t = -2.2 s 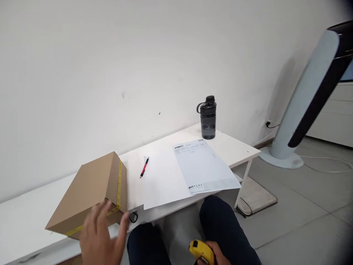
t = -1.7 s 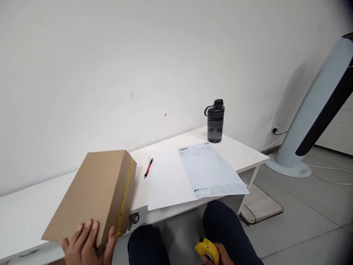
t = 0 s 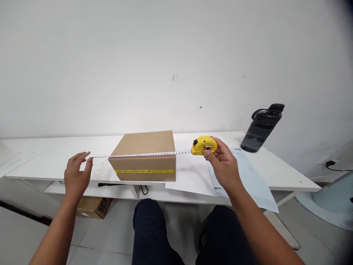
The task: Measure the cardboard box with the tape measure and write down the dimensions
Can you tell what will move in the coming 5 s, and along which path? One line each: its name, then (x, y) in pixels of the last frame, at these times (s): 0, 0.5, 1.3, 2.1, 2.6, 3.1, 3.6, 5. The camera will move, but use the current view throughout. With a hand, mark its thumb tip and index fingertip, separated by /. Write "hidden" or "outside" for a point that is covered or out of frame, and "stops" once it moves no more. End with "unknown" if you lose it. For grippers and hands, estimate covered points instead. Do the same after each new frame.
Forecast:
cardboard box with yellow tape: (145, 155) (145, 155) (145, 155) (143, 144) (134, 157) stops
yellow tape measure: (204, 146) (188, 149) (194, 223) (183, 239) (180, 252) (173, 213) (182, 160) (185, 234)
left hand: (91, 158)/(90, 153) (110, 166)/(110, 158) (178, 241)/(174, 221) (132, 143)/(126, 138) (130, 146)/(121, 156) (163, 243)/(160, 216) (90, 172)/(89, 162) unknown
right hand: (204, 150)/(209, 138) (187, 153)/(190, 142) (201, 220)/(193, 214) (188, 230)/(177, 225) (184, 239)/(173, 239) (178, 227)/(171, 208) (179, 167)/(183, 156) (192, 234)/(180, 224)

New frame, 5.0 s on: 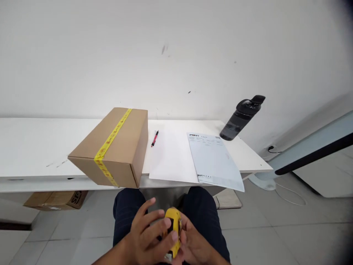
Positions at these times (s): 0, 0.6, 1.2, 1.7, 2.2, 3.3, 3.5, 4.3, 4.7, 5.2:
yellow tape measure: (173, 230) (178, 172) (178, 169) (181, 168) (181, 168) (181, 167) (180, 167) (181, 167) (185, 202) (165, 250)
red and black pen: (155, 138) (155, 138) (168, 131) (168, 133) (169, 132) (171, 131) (171, 131) (172, 131) (158, 139) (157, 144)
right hand: (182, 232)/(167, 218) (170, 134)/(161, 132) (159, 129)/(158, 136) (157, 133)/(163, 139) (158, 132)/(162, 138) (160, 130)/(163, 137) (160, 130)/(164, 136) (161, 130)/(164, 136) (158, 136)/(154, 134) (186, 264)/(155, 219)

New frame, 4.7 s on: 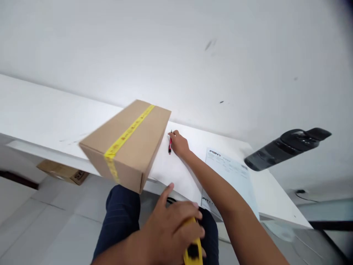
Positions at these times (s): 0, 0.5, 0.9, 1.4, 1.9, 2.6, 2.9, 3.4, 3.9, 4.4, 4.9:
cardboard box with yellow tape: (128, 144) (128, 144) (128, 144) (128, 144) (128, 144) (128, 144) (131, 168) (120, 214) (137, 171) (141, 157) (148, 143)
yellow tape measure: (192, 243) outside outside (204, 184) (174, 169) (174, 165) (186, 179) (157, 174) (209, 155) (230, 197) (220, 203)
red and black pen: (170, 144) (185, 158) stops
left hand: (204, 247)/(198, 232) outside outside (62, 137)/(60, 135) (89, 159)/(91, 151) (87, 156)/(85, 143) (85, 198)/(85, 192) (138, 172)/(133, 146) (170, 118)/(163, 125) (181, 168)/(174, 133) (104, 142)/(132, 145)
right hand: (172, 141)/(168, 137) outside/(152, 260) outside (207, 213)/(225, 174) (173, 187)/(180, 158) (172, 183)/(179, 153) (185, 192)/(190, 155) (155, 188)/(168, 160) (216, 163)/(212, 152) (257, 201)/(225, 179) (238, 206)/(216, 186)

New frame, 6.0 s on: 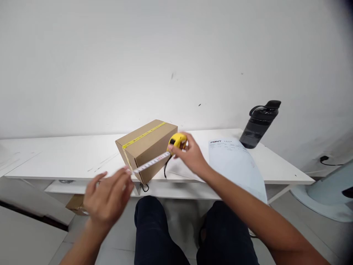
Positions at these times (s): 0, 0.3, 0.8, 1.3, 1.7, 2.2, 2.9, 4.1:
cardboard box with yellow tape: (146, 149) (146, 149) (146, 149) (146, 149) (146, 149) (146, 149) (146, 149) (134, 130)
yellow tape measure: (177, 142) (181, 115) (178, 117) (178, 119) (178, 119) (179, 118) (185, 207) (185, 233)
left hand: (130, 180)/(134, 170) (106, 170)/(108, 157) (139, 167)/(136, 150) (127, 163)/(134, 153) (130, 161)/(137, 152) (130, 158)/(136, 150) (175, 225)/(181, 229) (117, 129)/(115, 129)
right hand: (168, 146)/(176, 134) (175, 118)/(182, 107) (173, 121)/(179, 112) (173, 123)/(179, 113) (174, 123)/(180, 114) (174, 123)/(180, 113) (181, 208)/(184, 196) (183, 224)/(179, 227)

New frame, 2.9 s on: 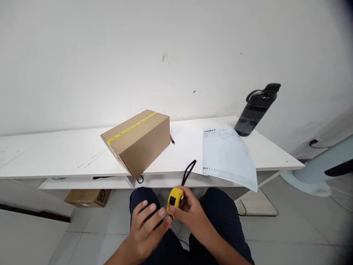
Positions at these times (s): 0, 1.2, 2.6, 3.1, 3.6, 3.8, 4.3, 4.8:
cardboard box with yellow tape: (138, 141) (122, 123) (127, 152) stops
yellow tape measure: (175, 202) (177, 223) (163, 194) (168, 139) (161, 141) (161, 142) (161, 144) (181, 203)
left hand: (164, 220)/(169, 225) (98, 124)/(98, 124) (120, 204)/(132, 200) (88, 173)/(88, 161) (104, 172)/(102, 156) (106, 174)/(102, 156) (101, 172)/(101, 163) (177, 232)/(180, 214)
right hand: (170, 204)/(174, 190) (175, 215)/(172, 217) (161, 196)/(163, 175) (165, 145)/(170, 129) (158, 147)/(162, 131) (158, 148)/(163, 132) (158, 151)/(164, 137) (182, 215)/(174, 200)

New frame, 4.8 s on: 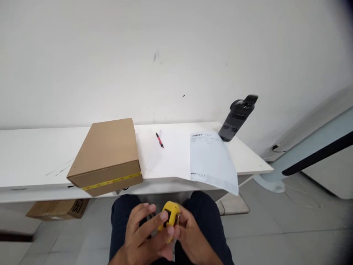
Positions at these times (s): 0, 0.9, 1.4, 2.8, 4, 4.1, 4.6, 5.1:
yellow tape measure: (170, 218) (194, 197) hidden (198, 218) (195, 214) (194, 213) (192, 211) (190, 211)
red and black pen: (159, 140) (158, 137) (168, 134) stops
left hand: (165, 255)/(169, 233) (185, 190)/(199, 200) unknown
right hand: (172, 234)/(163, 213) (155, 130)/(154, 130) (157, 131)/(161, 136) (158, 135)/(162, 139) (159, 134)/(163, 138) (159, 134)/(163, 138) (160, 134)/(164, 138) (160, 131)/(163, 137)

